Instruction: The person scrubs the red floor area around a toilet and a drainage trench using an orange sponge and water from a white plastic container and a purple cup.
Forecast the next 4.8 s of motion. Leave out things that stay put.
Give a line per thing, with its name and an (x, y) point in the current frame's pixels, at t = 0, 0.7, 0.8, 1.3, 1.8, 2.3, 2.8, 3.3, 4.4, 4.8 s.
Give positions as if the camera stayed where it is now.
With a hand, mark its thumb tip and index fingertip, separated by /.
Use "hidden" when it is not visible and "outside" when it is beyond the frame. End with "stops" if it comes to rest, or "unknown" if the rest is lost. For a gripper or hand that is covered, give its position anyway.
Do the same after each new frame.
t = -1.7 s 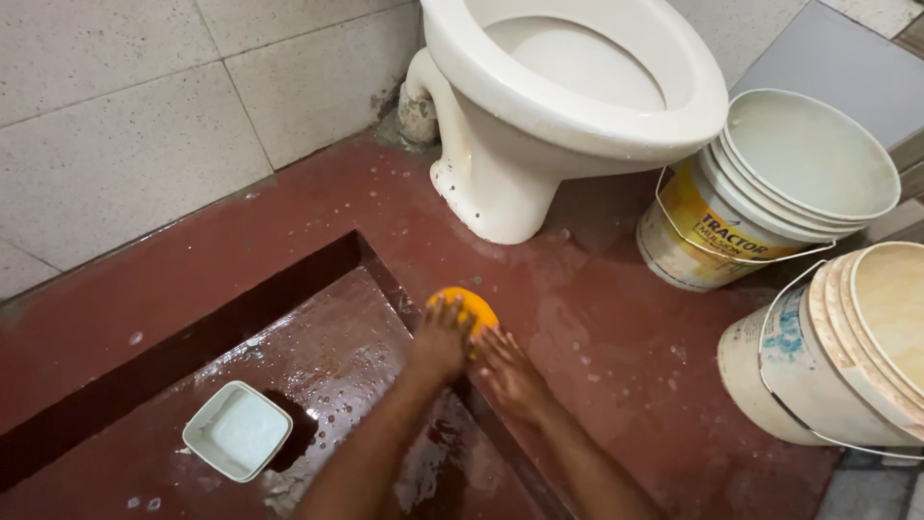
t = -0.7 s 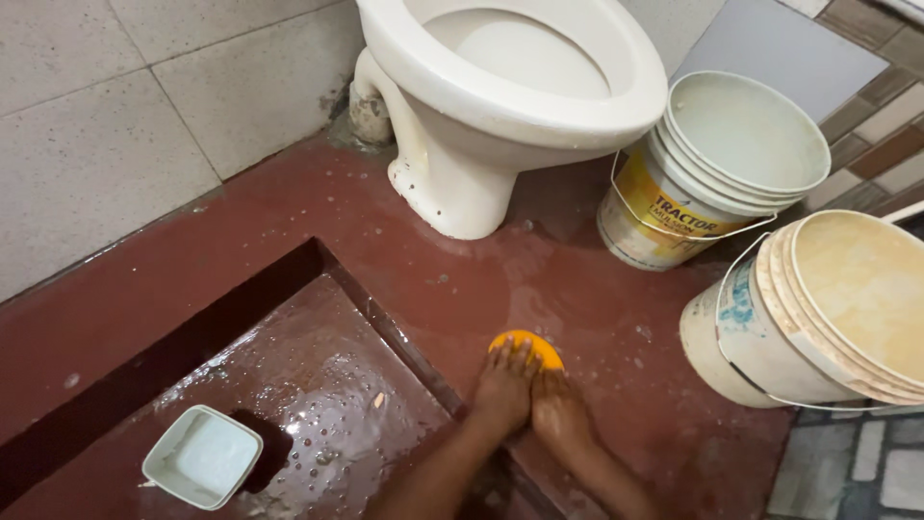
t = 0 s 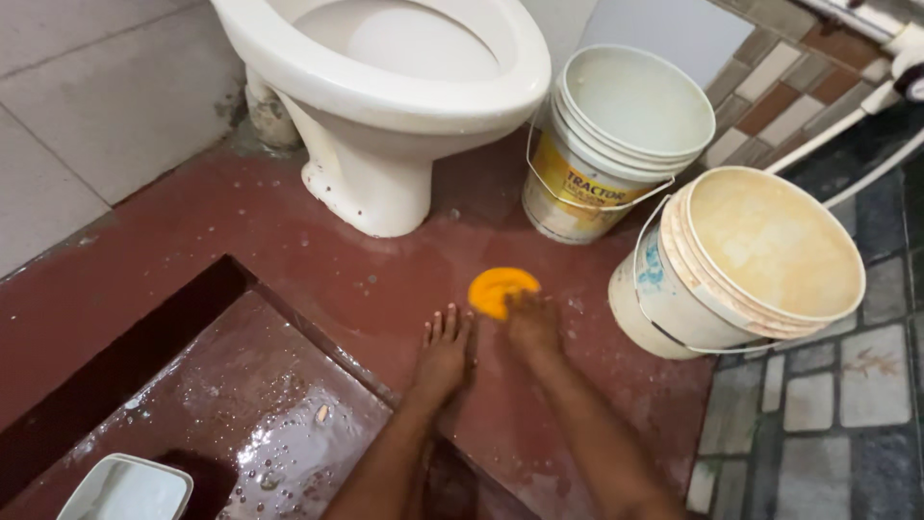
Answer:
orange sponge: (505, 293) (569, 293) (557, 276) (586, 312) (468, 310) (681, 386) (531, 335) (666, 425) (526, 330) (461, 333)
left hand: (472, 360)/(465, 313) (471, 369)/(463, 324) (469, 367)/(461, 323) (447, 344)/(446, 313) (454, 337)/(447, 321) (565, 403)/(558, 372) (543, 369)/(533, 339) (655, 439)/(641, 413) (533, 355)/(509, 325) (467, 364)/(443, 341)
right hand: (513, 316)/(513, 298) (539, 307)/(551, 276) (516, 302)/(520, 270) (560, 328)/(579, 304) (459, 339)/(461, 315) (651, 386)/(667, 373) (516, 372)/(527, 347) (622, 413)/(644, 410) (489, 349)/(501, 328) (419, 371)/(422, 332)

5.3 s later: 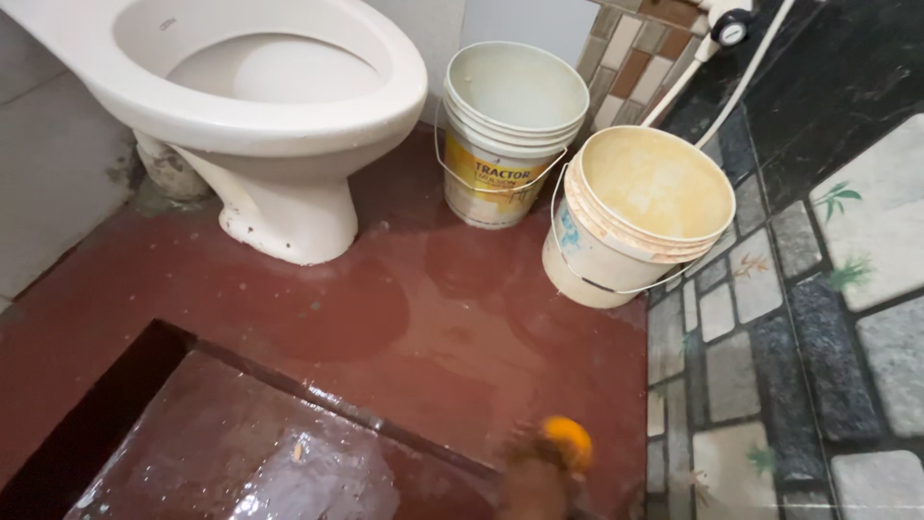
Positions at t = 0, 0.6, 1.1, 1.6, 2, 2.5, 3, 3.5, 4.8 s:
orange sponge: (566, 442) (424, 297) (605, 356) (422, 305) (393, 306) (475, 328) (306, 344) (429, 342) (323, 332)
left hand: (560, 447)/(520, 411) (447, 317)/(419, 298) (590, 376)/(586, 347) (393, 340)/(381, 318) (399, 336)/(379, 308) (458, 353)/(448, 328) (306, 372)/(280, 353) (408, 377)/(400, 349) (317, 363)/(298, 340)
right hand: (446, 408)/(454, 371) (415, 343)/(409, 308) (568, 365)/(594, 341) (398, 337)/(403, 302) (394, 338)/(389, 306) (446, 353)/(463, 319) (305, 378)/(294, 342) (402, 379)/(417, 339) (335, 370)/(317, 332)

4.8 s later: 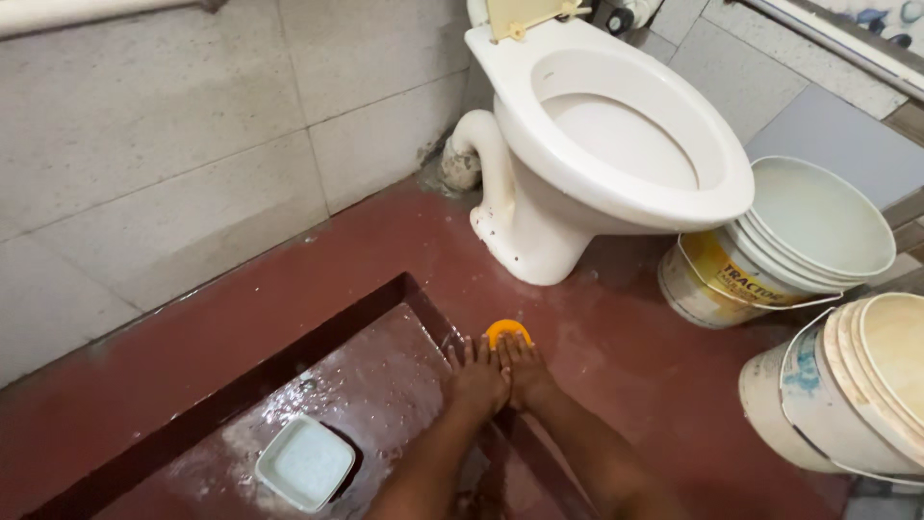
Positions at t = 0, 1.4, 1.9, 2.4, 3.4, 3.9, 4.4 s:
orange sponge: (507, 341) (261, 303) (438, 217) (533, 317) (439, 207) (223, 314) (344, 267)
left hand: (505, 368)/(493, 340) (279, 323)/(251, 320) (327, 317)/(291, 302) (332, 315)/(294, 300) (336, 315)/(299, 295) (250, 395)/(206, 372) (211, 400)/(197, 379)
right hand: (505, 378)/(501, 339) (268, 327)/(249, 301) (429, 251)/(426, 228) (512, 349)/(523, 311) (412, 228)/(424, 200) (210, 365)/(197, 331) (313, 296)/(326, 262)

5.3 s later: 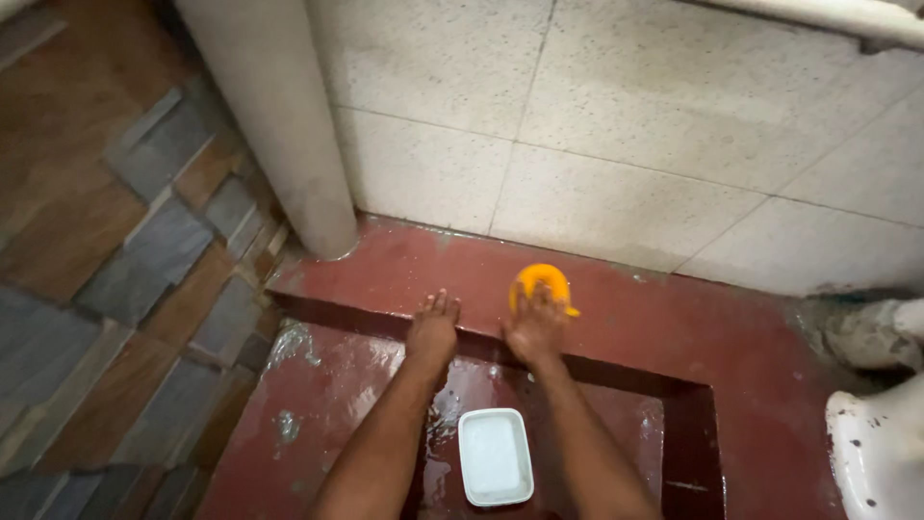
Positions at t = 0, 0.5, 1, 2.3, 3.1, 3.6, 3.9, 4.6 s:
orange sponge: (540, 290) (471, 289) (466, 283) (652, 306) (463, 276) (455, 286) (458, 275) (362, 300)
left hand: (447, 320)/(455, 298) (443, 315)/(437, 298) (433, 317)/(432, 297) (434, 317)/(431, 303) (432, 311)/(431, 293) (437, 298)/(420, 274) (488, 300)/(482, 272) (380, 324)/(364, 296)
right hand: (506, 320)/(522, 282) (489, 284)/(488, 263) (441, 308)/(446, 276) (612, 324)/(644, 296) (437, 300)/(445, 270) (494, 297)/(515, 271) stops

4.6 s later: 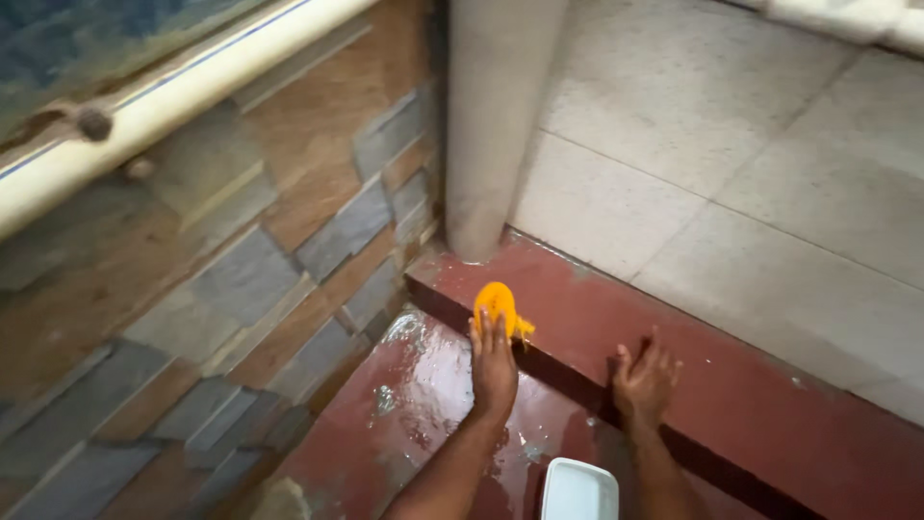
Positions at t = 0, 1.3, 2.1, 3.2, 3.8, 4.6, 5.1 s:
orange sponge: (497, 312) (448, 317) (444, 314) (470, 317) (471, 307) (442, 305) (449, 294)
left hand: (506, 340)/(500, 308) (447, 312)/(432, 312) (444, 312)/(436, 312) (482, 322)/(478, 318) (489, 316)/(468, 313) (450, 305)/(437, 302) (460, 299)/(447, 296)

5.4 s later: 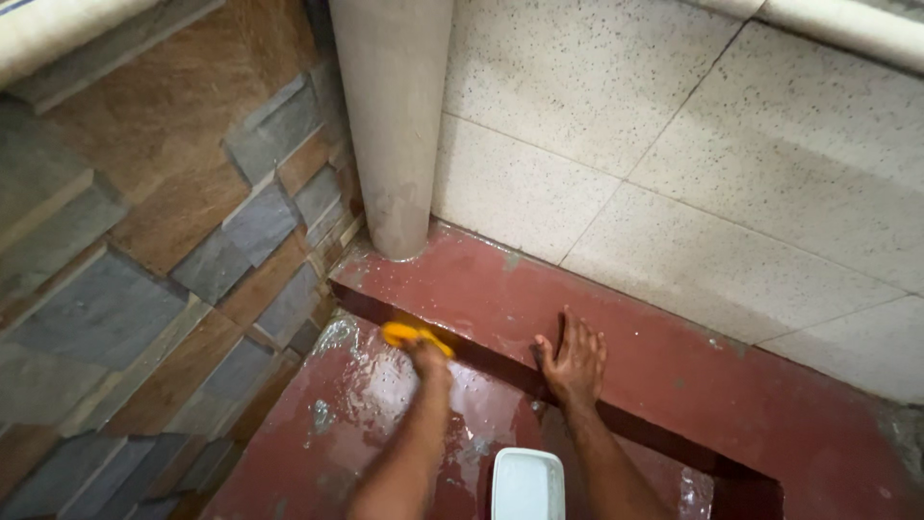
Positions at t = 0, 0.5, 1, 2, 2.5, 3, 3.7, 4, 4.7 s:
orange sponge: (416, 339) (470, 351) (529, 372) (594, 404) (620, 413) (568, 385) (557, 391) (604, 411) (619, 417)
left hand: (424, 334)/(422, 330) (452, 344)/(465, 341) (515, 378)/(521, 376) (479, 381)/(485, 380) (479, 381)/(485, 383) (508, 371)/(513, 373) (511, 369)/(529, 384) (573, 393)/(569, 387) (570, 387)/(578, 361)
right hand: (540, 338)/(570, 307) (573, 344)/(582, 331) (564, 374)/(548, 365) (636, 412)/(617, 370) (682, 429)/(656, 378) (625, 402)/(587, 370) (621, 408)/(574, 369) (674, 431)/(629, 383) (693, 442)/(647, 406)

